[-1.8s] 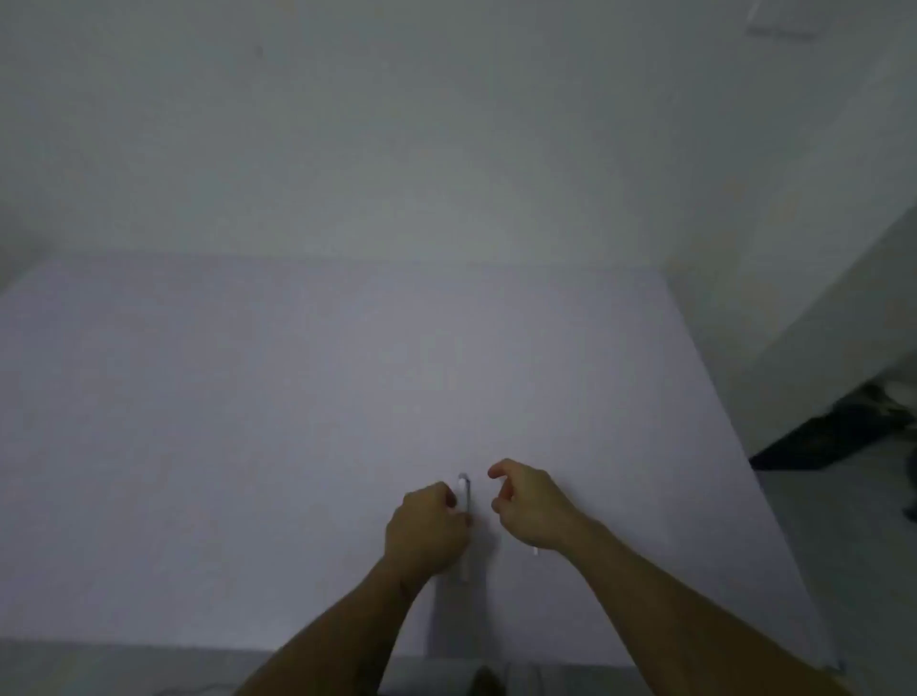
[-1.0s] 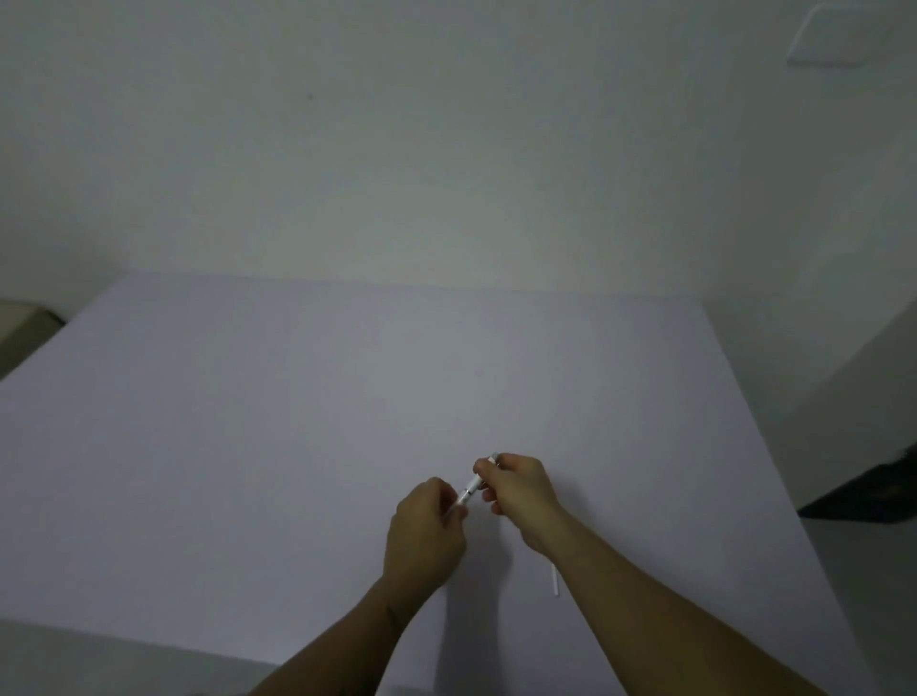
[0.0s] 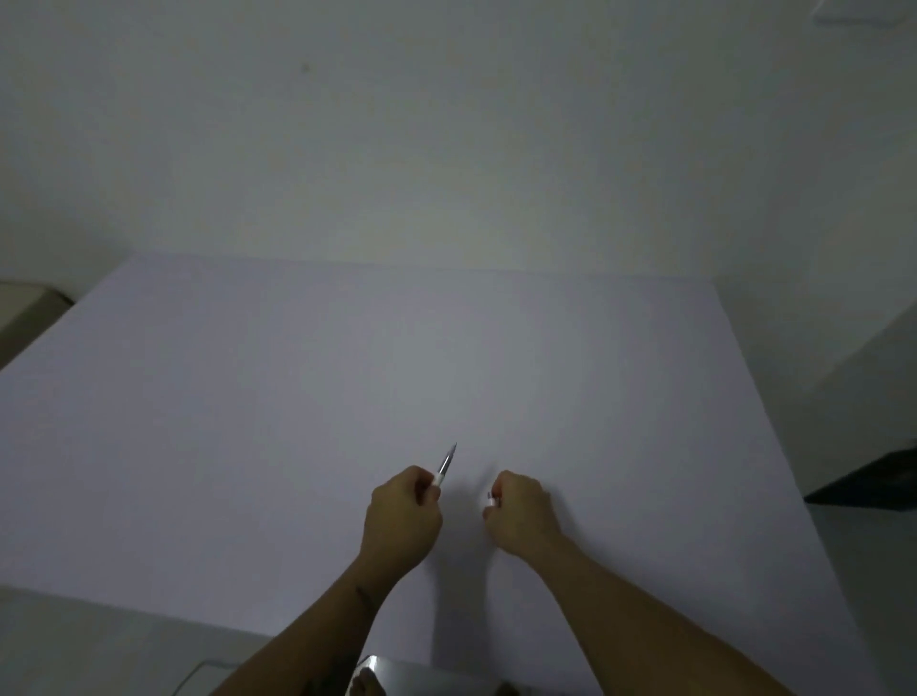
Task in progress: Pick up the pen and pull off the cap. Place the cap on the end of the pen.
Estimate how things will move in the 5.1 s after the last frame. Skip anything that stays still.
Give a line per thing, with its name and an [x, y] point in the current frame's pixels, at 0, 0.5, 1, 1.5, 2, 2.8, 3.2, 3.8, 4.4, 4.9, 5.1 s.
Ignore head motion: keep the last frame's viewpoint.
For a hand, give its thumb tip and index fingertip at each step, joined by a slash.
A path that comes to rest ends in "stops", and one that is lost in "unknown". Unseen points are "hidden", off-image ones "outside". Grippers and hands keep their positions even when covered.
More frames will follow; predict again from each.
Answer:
white pen barrel: [434, 485] [430, 490] [407, 469] [392, 464] [391, 457] [377, 465] stops
white pen cap with clip: [491, 501] [497, 528] stops
silver conical pen tip: [447, 461] [449, 461] [422, 449] [408, 450] [410, 437] [397, 445] [392, 446] [391, 446] [390, 451] [395, 453] [389, 457]
left hand: [430, 486]/[436, 489] [432, 505]/[433, 492] [400, 474]/[408, 473] [387, 472]/[392, 470] [385, 466]/[390, 464] [373, 472]/[375, 471] [371, 471]/[373, 469] [370, 470]/[373, 468] [367, 475]/[372, 472] stops
right hand: [491, 507]/[497, 500] [463, 470]/[455, 469] [437, 443]/[417, 441] [419, 437]/[416, 438] [421, 439]/[403, 425] [415, 443]/[398, 437] [402, 432]/[398, 444] [400, 434]/[397, 449] [408, 446]/[398, 446] [404, 454]/[395, 448] [401, 452]/[398, 446]

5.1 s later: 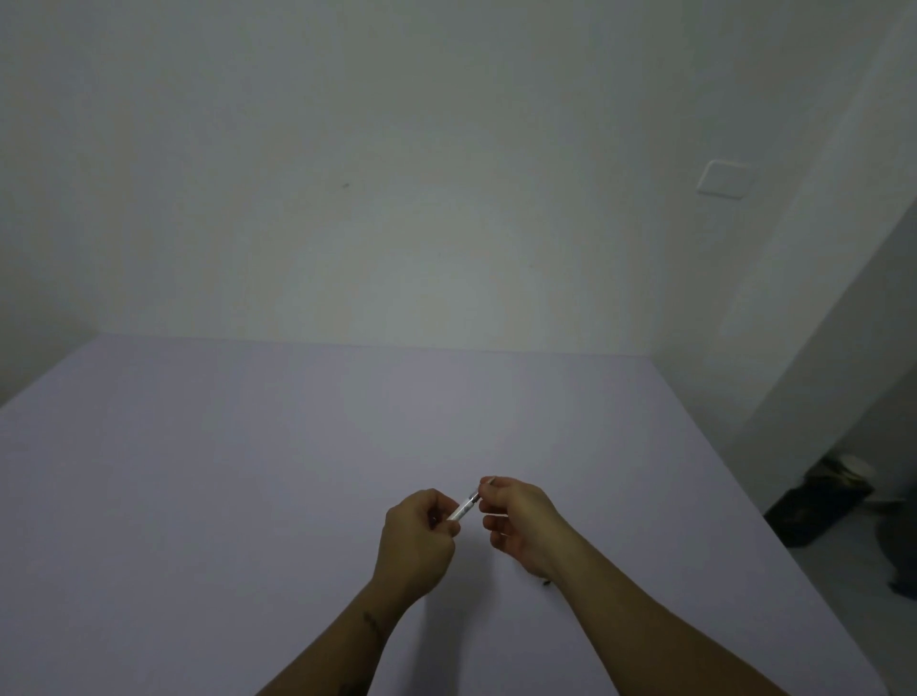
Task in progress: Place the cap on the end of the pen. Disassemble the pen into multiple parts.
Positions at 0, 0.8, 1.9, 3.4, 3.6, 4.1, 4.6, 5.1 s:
white pen barrel: [458, 512] [471, 508] [502, 518] [530, 524] [541, 529] [540, 542] [528, 546] [514, 548]
silver conical pen tip: [477, 497] [492, 489] [553, 514] [546, 539] stops
clear refill with dark ink: hidden hidden [517, 497] [600, 486] [621, 552] [617, 555] stops
white refill with black point: hidden hidden [594, 569] [594, 569] [594, 569] [594, 569] [582, 552] [552, 497]
left hand: [449, 526]/[459, 519] [461, 520]/[472, 515] [499, 528]/[503, 525] [527, 535]/[530, 532] [536, 541]/[541, 537] [537, 553]/[544, 549] [523, 557]/[529, 552] [509, 557]/[518, 556]
right hand: [481, 494]/[474, 489] [494, 489]/[485, 491] [559, 520]/[558, 525] [597, 490]/[592, 490] [621, 547]/[614, 542] [608, 551]/[615, 553] [589, 577]/[588, 572] [555, 498]/[550, 507]

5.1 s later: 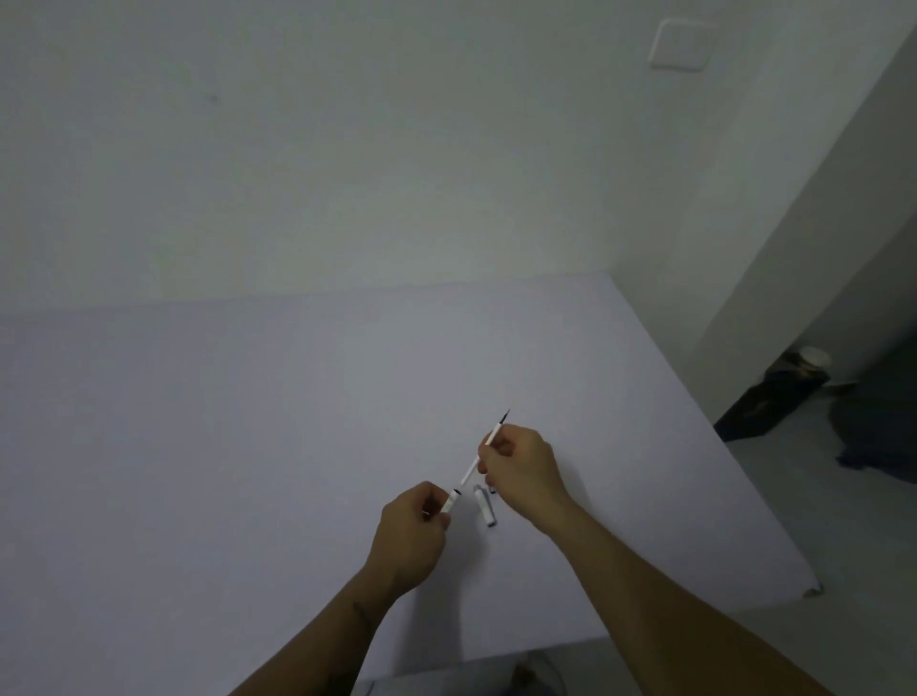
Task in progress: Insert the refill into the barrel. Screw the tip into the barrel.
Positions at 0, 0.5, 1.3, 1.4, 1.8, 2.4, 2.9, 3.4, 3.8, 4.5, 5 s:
white pen barrel: [449, 504] [413, 507] [403, 496] [401, 489] [409, 485] [433, 490] [443, 480] [417, 472] [376, 470] [355, 480] [350, 478]
silver conical pen tip: [491, 488] [491, 488] [491, 488] [491, 488] [491, 488] [493, 475] [490, 423] [447, 432] [401, 450] [387, 454] [382, 448]
white refill with black point: [483, 449] [431, 468] [412, 473] [410, 463] [416, 461] [445, 468] [455, 457] [431, 451] hidden hidden hidden
left hand: [444, 512]/[452, 511] [412, 515]/[417, 515] [404, 507]/[402, 505] [402, 499]/[399, 499] [407, 497]/[405, 498] [429, 499]/[431, 497] [441, 488]/[444, 486] [416, 480]/[417, 479] [376, 479]/[376, 478] [353, 489]/[352, 489] [350, 485]/[346, 485]
right hand: [487, 448]/[482, 458] [433, 480]/[423, 483] [423, 469]/[415, 465] [443, 460]/[439, 449] [516, 481]/[504, 472] [490, 484]/[511, 483] [494, 432]/[488, 424] [443, 441]/[442, 434] [389, 444]/[401, 465] [374, 463]/[365, 461] [361, 453]/[364, 462]

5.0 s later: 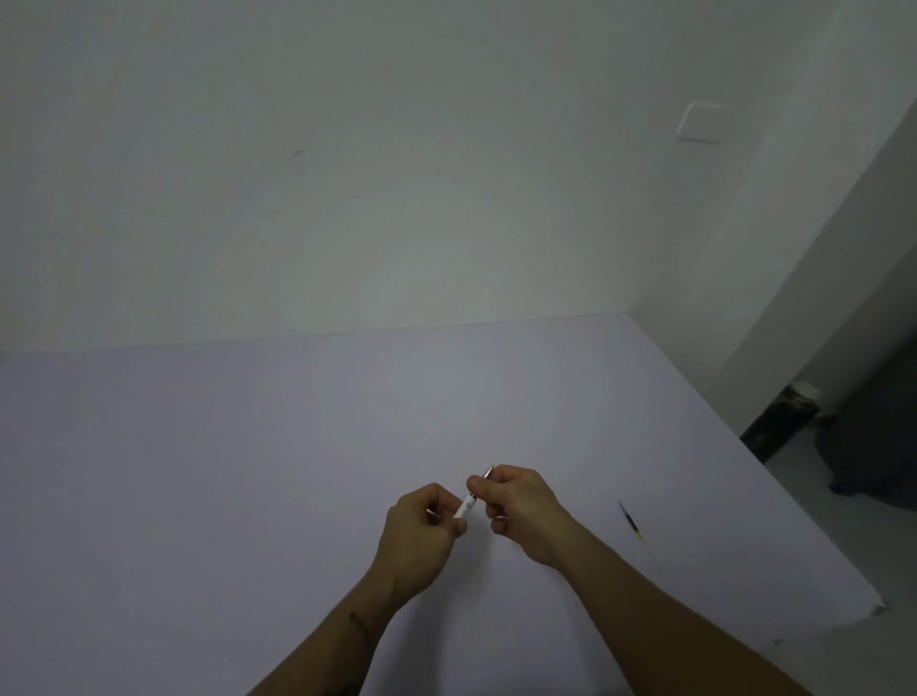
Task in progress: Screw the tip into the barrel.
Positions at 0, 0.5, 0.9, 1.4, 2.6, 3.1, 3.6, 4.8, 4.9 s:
left hand: [462, 519]/[463, 518] [459, 521]/[461, 521] [461, 517]/[462, 515] [466, 519]/[465, 517] [465, 524]/[467, 522] [466, 529]/[465, 527] [465, 530]/[466, 527] [465, 524]/[475, 526] [470, 527]/[481, 529]
right hand: [470, 486]/[477, 495] [473, 491]/[467, 492] [477, 492]/[465, 491] [477, 488]/[477, 493] [481, 503]/[465, 493] [481, 503]/[464, 499] [482, 499]/[468, 494] [537, 527]/[530, 508] [561, 527]/[553, 513]

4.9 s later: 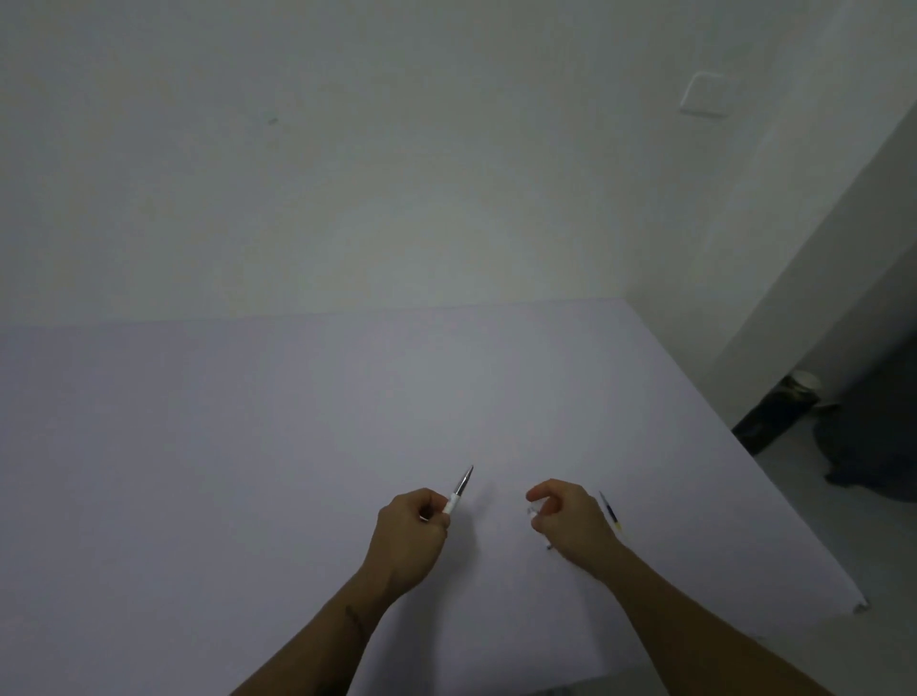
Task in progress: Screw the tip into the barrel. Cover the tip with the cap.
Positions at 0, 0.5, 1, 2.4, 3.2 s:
white pen barrel: [450, 505] [481, 516] [506, 489] [545, 469] [568, 568]
white pen cap with clip: [537, 518] [537, 515] [548, 432] [543, 412] [539, 508]
silver conical pen tip: [464, 479] [496, 494] [518, 466] hidden hidden
left hand: [440, 516]/[450, 518] [474, 525]/[482, 527] [504, 496]/[511, 497] [544, 464]/[540, 456] [478, 560]/[457, 512]
right hand: [536, 518]/[529, 503] [537, 528]/[540, 515] [551, 436]/[552, 424] [537, 429]/[538, 421] [542, 524]/[543, 513]

